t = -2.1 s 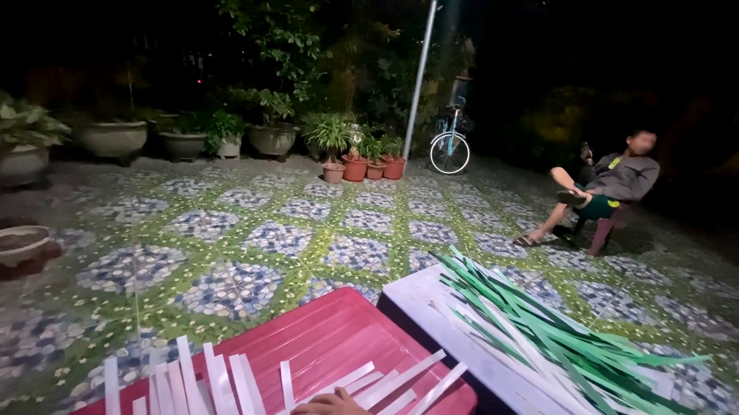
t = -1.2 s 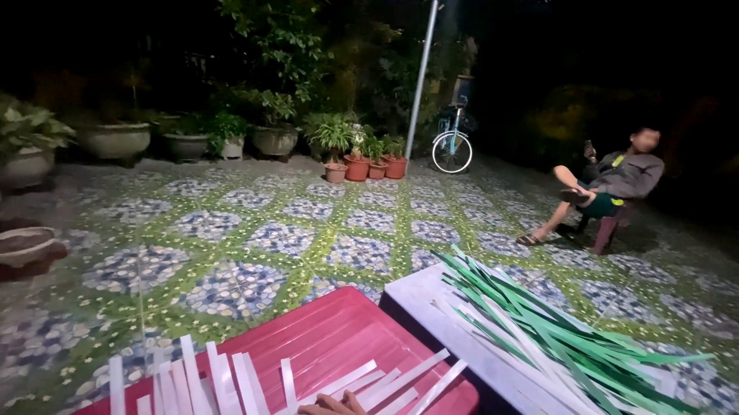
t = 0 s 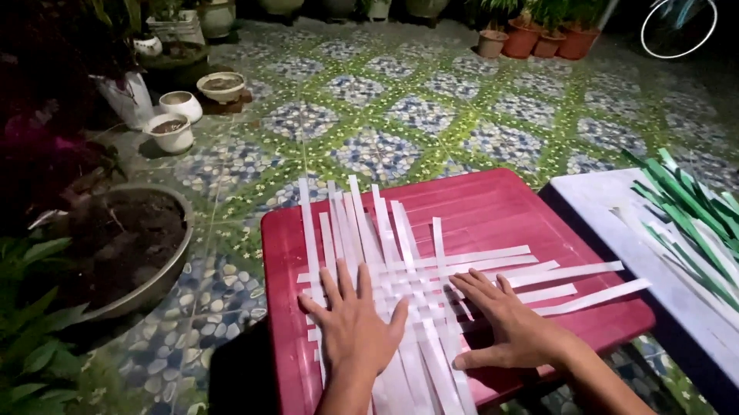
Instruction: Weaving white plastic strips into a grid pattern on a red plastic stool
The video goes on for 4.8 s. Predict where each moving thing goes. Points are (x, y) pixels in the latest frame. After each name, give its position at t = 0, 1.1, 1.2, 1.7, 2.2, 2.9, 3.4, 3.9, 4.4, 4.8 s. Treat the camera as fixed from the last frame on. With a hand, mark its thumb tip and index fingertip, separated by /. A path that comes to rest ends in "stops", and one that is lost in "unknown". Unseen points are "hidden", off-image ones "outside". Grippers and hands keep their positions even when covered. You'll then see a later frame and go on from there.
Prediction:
white plastic strip: (448, 297) (432, 284) (429, 285) (425, 286) (413, 265) (458, 275) (457, 278) (430, 276) stops
right hand: (454, 367)/(447, 279) (455, 330)/(431, 248) (454, 328)/(429, 247) (452, 329)/(425, 246) (452, 316)/(428, 272) (541, 331)/(553, 296) (560, 329)/(566, 319) (501, 367)/(498, 339) (471, 377)/(472, 348) (477, 377)/(483, 337)

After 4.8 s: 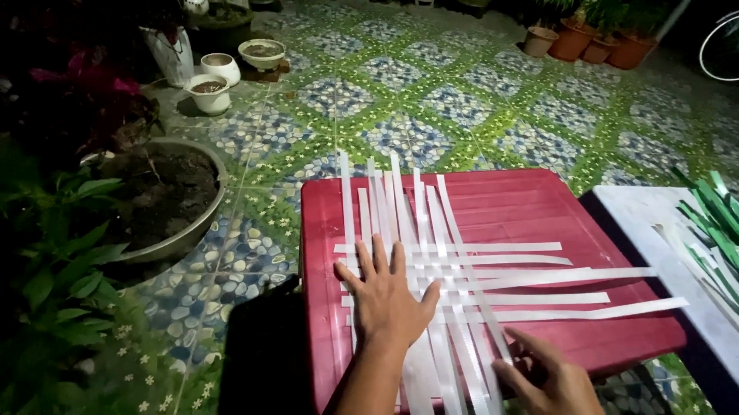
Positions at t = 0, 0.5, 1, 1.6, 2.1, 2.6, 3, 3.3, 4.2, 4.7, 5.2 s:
white plastic strip: (466, 263) (475, 262) (477, 261) (477, 262) (536, 286) (518, 282) (516, 276) (533, 272) (545, 264) stops
right hand: (497, 365)/(507, 329) (574, 336)/(578, 308) (602, 322)/(598, 314) (583, 326)/(582, 319) (659, 374)/(656, 380) (602, 386)/(591, 382) (588, 381)/(584, 355) (641, 343)/(642, 335) (669, 295)/(675, 296) (642, 310)/(643, 296) (668, 299)/(661, 281)

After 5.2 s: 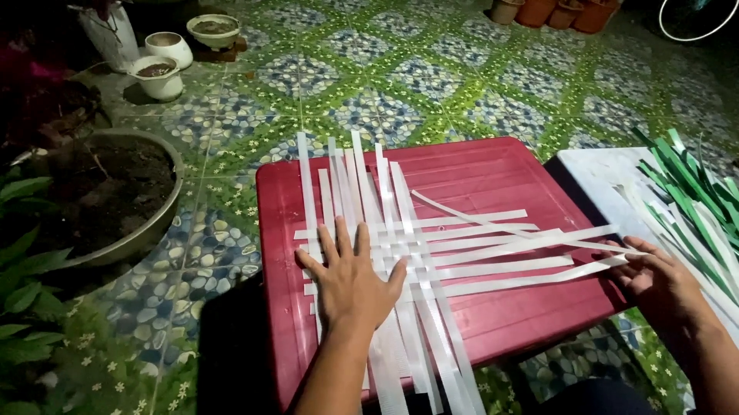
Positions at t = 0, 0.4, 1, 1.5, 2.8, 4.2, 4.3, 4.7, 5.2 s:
white plastic strip: (520, 232) (520, 233) (523, 234) (517, 235) (494, 234) (471, 243) (455, 244) (441, 245) (436, 240)
right hand: (630, 257)/(624, 241) (626, 257)/(627, 231) (632, 249)/(628, 249) (607, 255)/(609, 252) (577, 264)/(572, 267) (533, 294)/(538, 279) (520, 300)/(523, 288) (490, 322)/(487, 302) (468, 318)/(471, 290)

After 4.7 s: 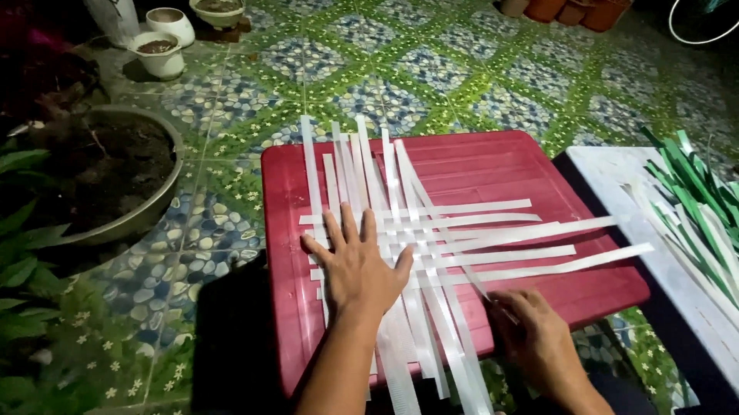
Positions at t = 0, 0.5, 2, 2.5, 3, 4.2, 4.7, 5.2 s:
white plastic strip: (448, 235) (444, 230) (459, 243) hidden hidden (500, 348) (521, 340) (495, 327)
right hand: (494, 313)/(493, 294) (474, 308)/(477, 281) (520, 348)/(517, 318) unknown

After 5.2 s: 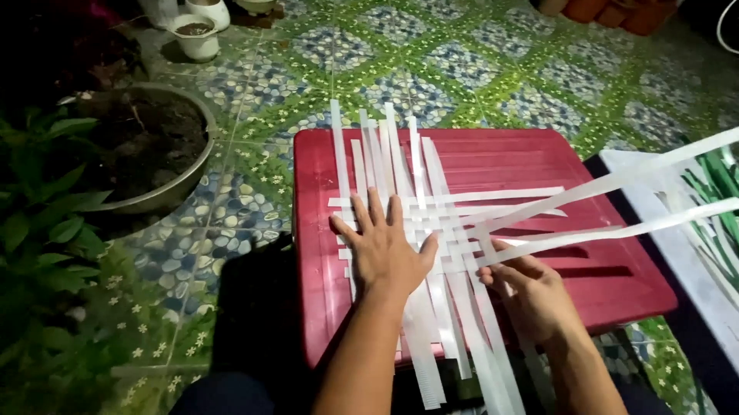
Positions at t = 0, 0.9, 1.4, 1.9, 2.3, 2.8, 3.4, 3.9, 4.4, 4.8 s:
white plastic strip: (515, 323) (504, 308) (503, 301) (503, 298) (504, 291) (533, 266) (518, 284) (501, 290) stops
right hand: (493, 270)/(491, 244) (482, 256)/(483, 239) (514, 280)/(521, 272) (473, 231)/(473, 209) (479, 227)/(480, 204) (481, 230)/(478, 210) (471, 225)/(471, 211) (478, 222)/(472, 219) (483, 220)/(472, 216) (491, 221)/(485, 226)

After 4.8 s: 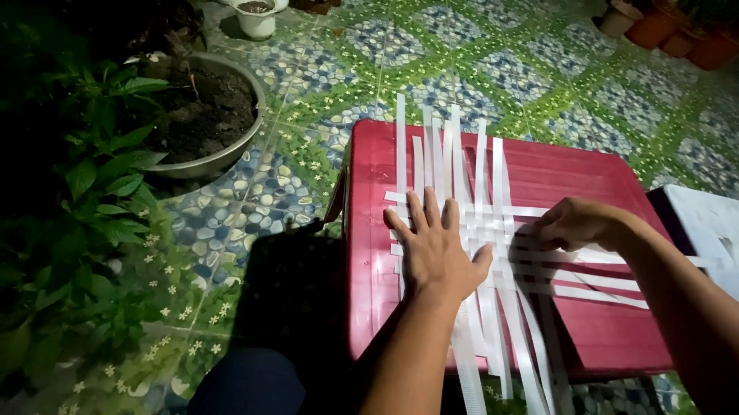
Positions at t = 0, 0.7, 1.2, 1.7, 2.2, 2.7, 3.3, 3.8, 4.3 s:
white plastic strip: (546, 314) (553, 313) (548, 312) (550, 308) (548, 297) (546, 286) (535, 276) (536, 275) (531, 270)
right hand: (543, 240)/(534, 245) (535, 237)/(532, 229) (534, 244)/(529, 229) (540, 231)/(543, 234) (531, 209)/(526, 203) (523, 190)/(518, 178) (532, 209)/(522, 183) (533, 282)/(514, 216) (537, 302)/(518, 217)

